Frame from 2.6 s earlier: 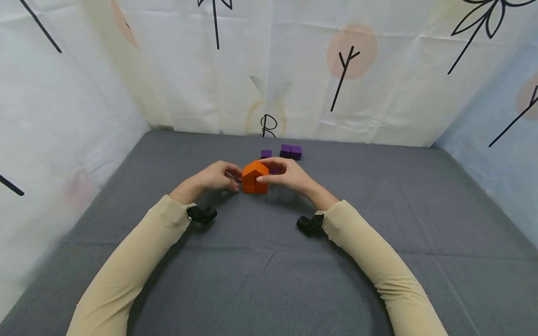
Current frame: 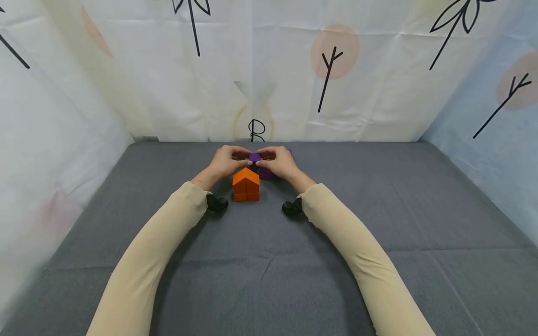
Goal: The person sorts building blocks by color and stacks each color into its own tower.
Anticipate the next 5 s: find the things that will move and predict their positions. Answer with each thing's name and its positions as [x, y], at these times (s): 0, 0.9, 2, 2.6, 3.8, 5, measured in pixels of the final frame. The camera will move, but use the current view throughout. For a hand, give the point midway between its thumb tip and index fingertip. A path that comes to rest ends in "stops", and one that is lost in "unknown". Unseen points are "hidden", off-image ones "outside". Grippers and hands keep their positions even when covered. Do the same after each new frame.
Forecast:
purple cube: [255, 159] [262, 156] [291, 166] [299, 174] [301, 186] [300, 187]
left hand: [250, 157] [258, 154] [286, 163] [296, 172] [298, 187] [297, 187]
right hand: [255, 157] [262, 154] [291, 164] [301, 173] [303, 185] [283, 167]

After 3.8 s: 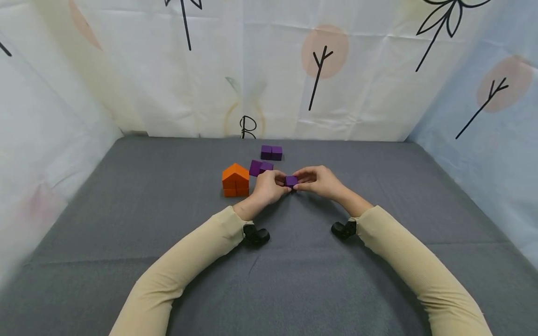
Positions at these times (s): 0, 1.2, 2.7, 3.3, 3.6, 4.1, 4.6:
purple cube: [266, 168] [266, 168] [277, 167] [291, 165] [296, 166] [300, 174] [302, 178]
right hand: [293, 182] [274, 164] [277, 164] [292, 165] [298, 166] [300, 172] [302, 179]

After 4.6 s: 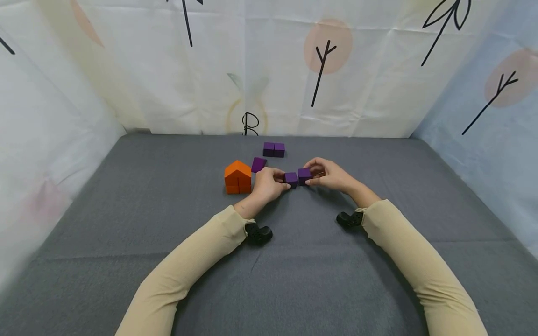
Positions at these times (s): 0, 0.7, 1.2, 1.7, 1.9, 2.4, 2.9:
right hand: [304, 176] [302, 180] [301, 180] [296, 176] [294, 169] [285, 149] [280, 147]

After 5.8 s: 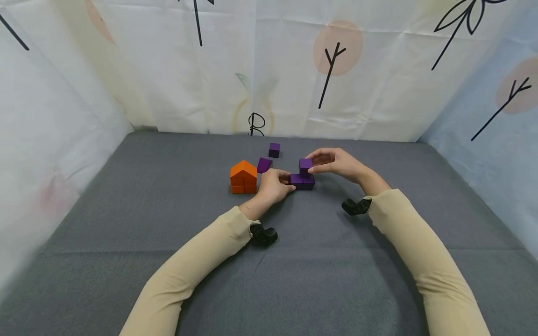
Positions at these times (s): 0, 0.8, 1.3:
right hand: [307, 166] [302, 172] [299, 173]

